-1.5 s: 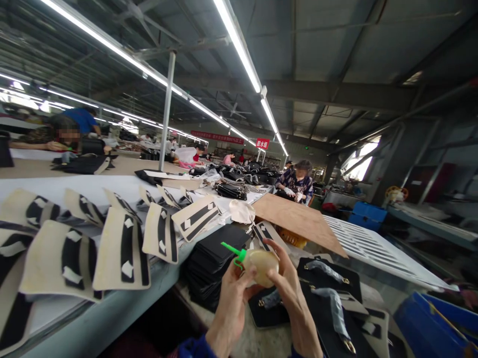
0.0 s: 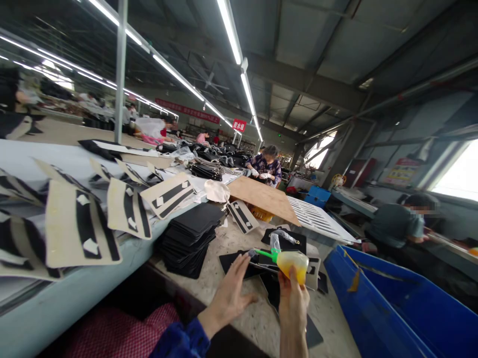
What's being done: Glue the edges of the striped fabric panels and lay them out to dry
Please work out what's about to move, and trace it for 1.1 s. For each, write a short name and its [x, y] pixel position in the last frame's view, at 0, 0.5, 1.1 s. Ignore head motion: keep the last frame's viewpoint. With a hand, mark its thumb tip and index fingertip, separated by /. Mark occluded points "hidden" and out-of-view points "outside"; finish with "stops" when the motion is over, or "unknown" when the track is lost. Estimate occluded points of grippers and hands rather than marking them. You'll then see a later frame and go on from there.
yellow glue bottle with green nozzle: [292, 266] [246, 264] [226, 268]
beige and black striped fabric panel: [245, 264] [190, 285] [158, 309]
left hand: [251, 295]/[248, 260] [203, 275]/[202, 267] [173, 286]/[173, 281]
right hand: [292, 267]/[292, 267] [246, 267]/[239, 257] [227, 269]/[224, 263]

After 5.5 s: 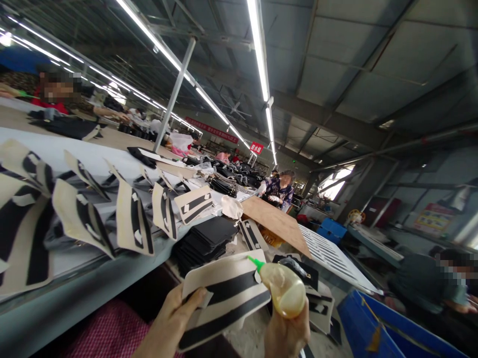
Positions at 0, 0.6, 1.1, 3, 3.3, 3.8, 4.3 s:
yellow glue bottle with green nozzle: hidden [291, 282] [295, 281] [251, 309] [265, 297] [281, 293] [302, 286]
beige and black striped fabric panel: [224, 296] [224, 299] [225, 300] [220, 301] [220, 298] [222, 297] [216, 291]

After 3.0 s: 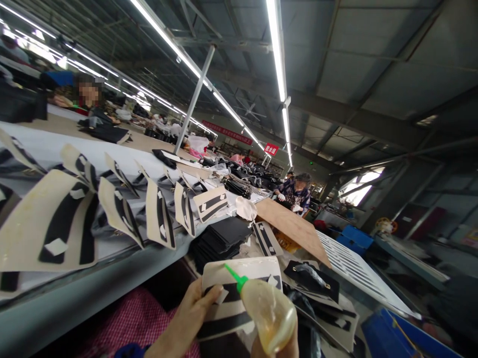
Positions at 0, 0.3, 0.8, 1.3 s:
yellow glue bottle with green nozzle: [267, 311] [281, 300] [298, 299] [322, 295]
beige and black striped fabric panel: [238, 298] [237, 295] [238, 295] [232, 288]
left hand: [228, 284]/[229, 280] [225, 282]/[228, 276] [224, 283]/[226, 281] [220, 275]/[223, 271]
right hand: [267, 317]/[267, 298] [272, 303]/[283, 297] [286, 297]/[301, 294] [323, 294]/[309, 284]

